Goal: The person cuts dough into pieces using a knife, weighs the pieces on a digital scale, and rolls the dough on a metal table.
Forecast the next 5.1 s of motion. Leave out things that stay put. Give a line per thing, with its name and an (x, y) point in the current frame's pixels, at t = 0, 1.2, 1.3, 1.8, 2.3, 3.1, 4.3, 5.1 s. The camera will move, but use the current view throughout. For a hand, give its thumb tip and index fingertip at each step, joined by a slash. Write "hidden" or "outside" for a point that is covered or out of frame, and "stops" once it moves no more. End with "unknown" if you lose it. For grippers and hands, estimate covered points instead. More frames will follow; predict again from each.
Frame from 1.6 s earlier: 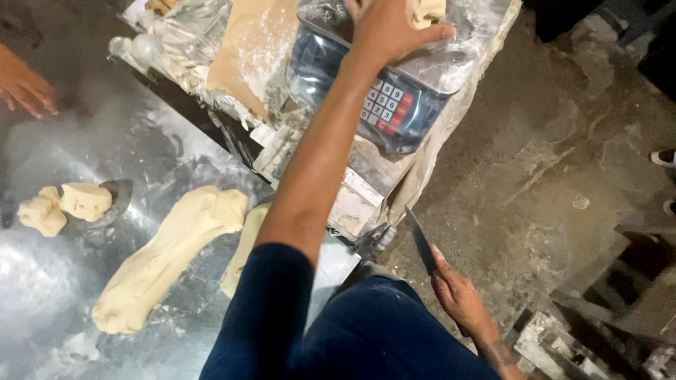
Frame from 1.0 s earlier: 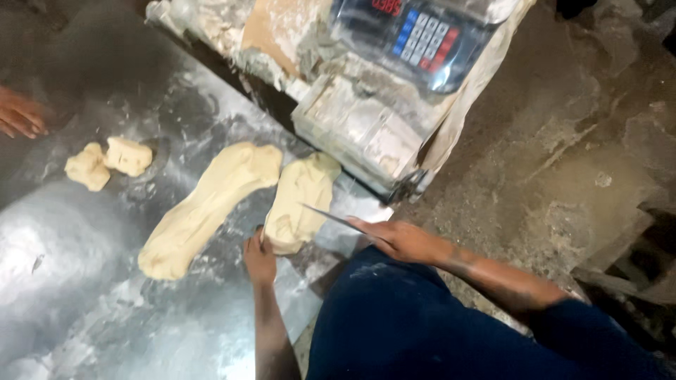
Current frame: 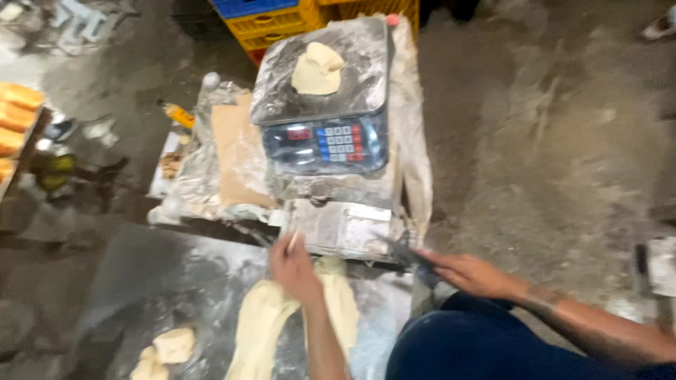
kitchen knife: (410, 254) (287, 345) (282, 349) (392, 249) (453, 213) (278, 303) (447, 216) (276, 290)
dough portion: hidden hidden hidden hidden hidden (259, 319) (347, 40) hidden
left hand: (296, 241)/(290, 231) (275, 339)/(272, 341) (272, 343)/(268, 343) (316, 151)/(300, 134) (263, 82)/(247, 80) (297, 316)/(274, 311) (362, 58)/(334, 43) (269, 290)/(262, 291)
right hand: (433, 274)/(414, 249) (308, 349)/(286, 333) (307, 353)/(282, 337) (414, 270)/(403, 243) (456, 230)/(456, 203) (299, 304)/(276, 296) (461, 235)/(456, 209) (306, 305)/(282, 285)

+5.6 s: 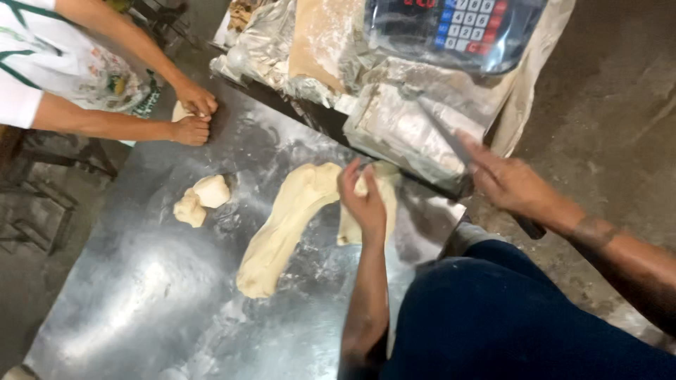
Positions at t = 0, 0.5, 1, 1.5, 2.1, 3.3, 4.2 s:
kitchen knife: (459, 150) (493, 9) outside (534, 79) (513, 11) (570, 65) (524, 124)
left hand: (366, 174)/(354, 167) outside unknown
right hand: (462, 173)/(450, 137) (517, 24)/outside outside (549, 97)/(558, 42) (533, 40)/outside (590, 81)/(599, 20) (538, 144)/(535, 107)

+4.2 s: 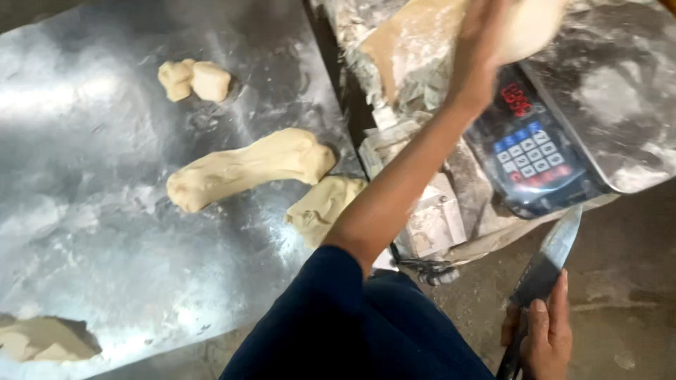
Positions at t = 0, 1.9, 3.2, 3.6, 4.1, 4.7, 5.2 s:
kitchen knife: (541, 277) (514, 286) (419, 239) (572, 290) (435, 210) (324, 165) (420, 257)
dough portion: (528, 26) hidden (110, 102) stops
dough portion: hidden (671, 87) hidden outside (249, 57) (234, 51) (221, 46)
dough portion: hidden hidden hidden hidden hidden (332, 183) (321, 206)
left hand: (487, 24)/(495, 12) outside (370, 183)/(364, 171) outside (284, 76)/(235, 54) (337, 197)/(327, 178) (317, 209)/(300, 188)
right hand: (537, 302)/(560, 270) (508, 325)/(531, 296) (420, 268)/(432, 239) (544, 308)/(581, 287) (442, 242)/(445, 211) (350, 191)/(335, 171) (433, 291)/(429, 258)

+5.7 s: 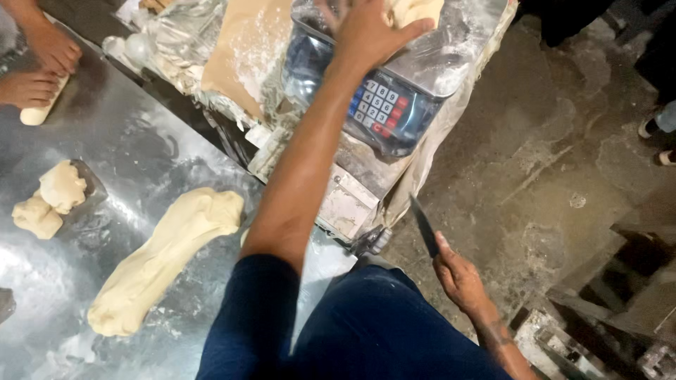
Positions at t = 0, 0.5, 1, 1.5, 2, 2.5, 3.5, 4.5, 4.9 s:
kitchen knife: (427, 232) (320, 265) (222, 268) (345, 254) (433, 237) (300, 266) (434, 227) (270, 224) (298, 246)
short dough slab: (254, 249) (265, 248) (270, 234) (270, 234) (270, 238) (270, 242) (251, 234) stops
dough portion: (414, 13) hidden hidden hidden hidden hidden (426, 13) (81, 234) (81, 234)
dough portion: hidden hidden hidden hidden hidden hidden hidden (266, 228) (260, 255)
left hand: (417, 41)/outside (251, 266)/(236, 261) (240, 272)/(237, 270) (247, 250)/(240, 247) (369, 45)/(361, 47) (253, 266)/(243, 265) (422, 14)/outside (284, 239)/(263, 225) (264, 260)/(246, 256)
right hand: (440, 265)/(440, 235) (349, 286)/(329, 262) (248, 281)/(228, 262) (370, 279)/(357, 251) (440, 260)/(444, 230) (325, 289)/(306, 262) (440, 251)/(445, 222) (296, 236)/(275, 222) (317, 256)/(293, 237)

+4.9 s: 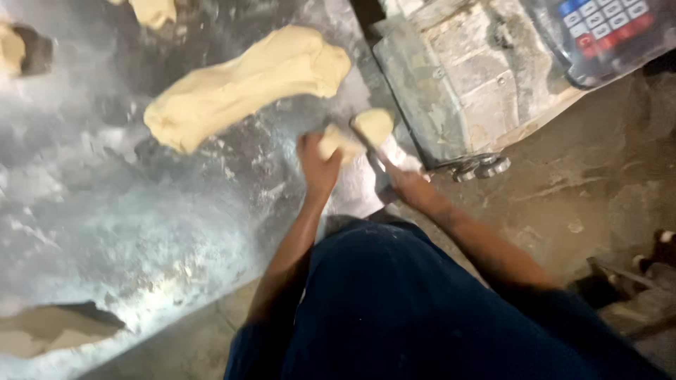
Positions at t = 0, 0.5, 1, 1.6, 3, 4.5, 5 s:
kitchen knife: (374, 156) (496, 178) (506, 212) (366, 141) outside outside (551, 195)
dough portion: (340, 142) outside outside stops
left hand: (338, 150)/(324, 135) outside (452, 17)/(451, 11) (347, 137)/(342, 133) unknown
right hand: (387, 177)/(374, 145) (494, 214)/(511, 182) (502, 245)/(520, 219) (374, 175)/(371, 138) outside outside (556, 212)/(565, 175)

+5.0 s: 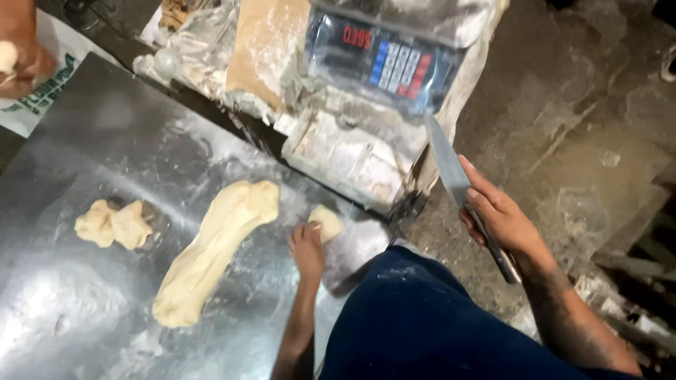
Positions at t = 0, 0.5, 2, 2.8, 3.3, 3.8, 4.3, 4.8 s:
kitchen knife: (456, 182) (487, 181) (289, 258) (284, 269) (412, 168) (509, 133) (371, 155) (199, 159)
short dough slab: (325, 223) hidden (220, 302) hidden hidden hidden hidden hidden
long dough log: (213, 250) (213, 250) (213, 250) (213, 250) (213, 250) (213, 250) (213, 250) (238, 223)
dough portion: hidden hidden hidden outside (321, 132) (360, 31) outside outside
left hand: (318, 224)/(317, 217) (382, 110)/(378, 92) (231, 290)/(185, 310) (234, 367)/(220, 377) (341, 144)/(304, 127) unknown
right hand: (466, 193)/(458, 159) (497, 200)/(497, 159) (311, 264)/(283, 250) (299, 267)/(277, 267) (438, 191)/(424, 163) (508, 159)/(521, 125) (372, 189)/(369, 176) (230, 176)/(229, 158)

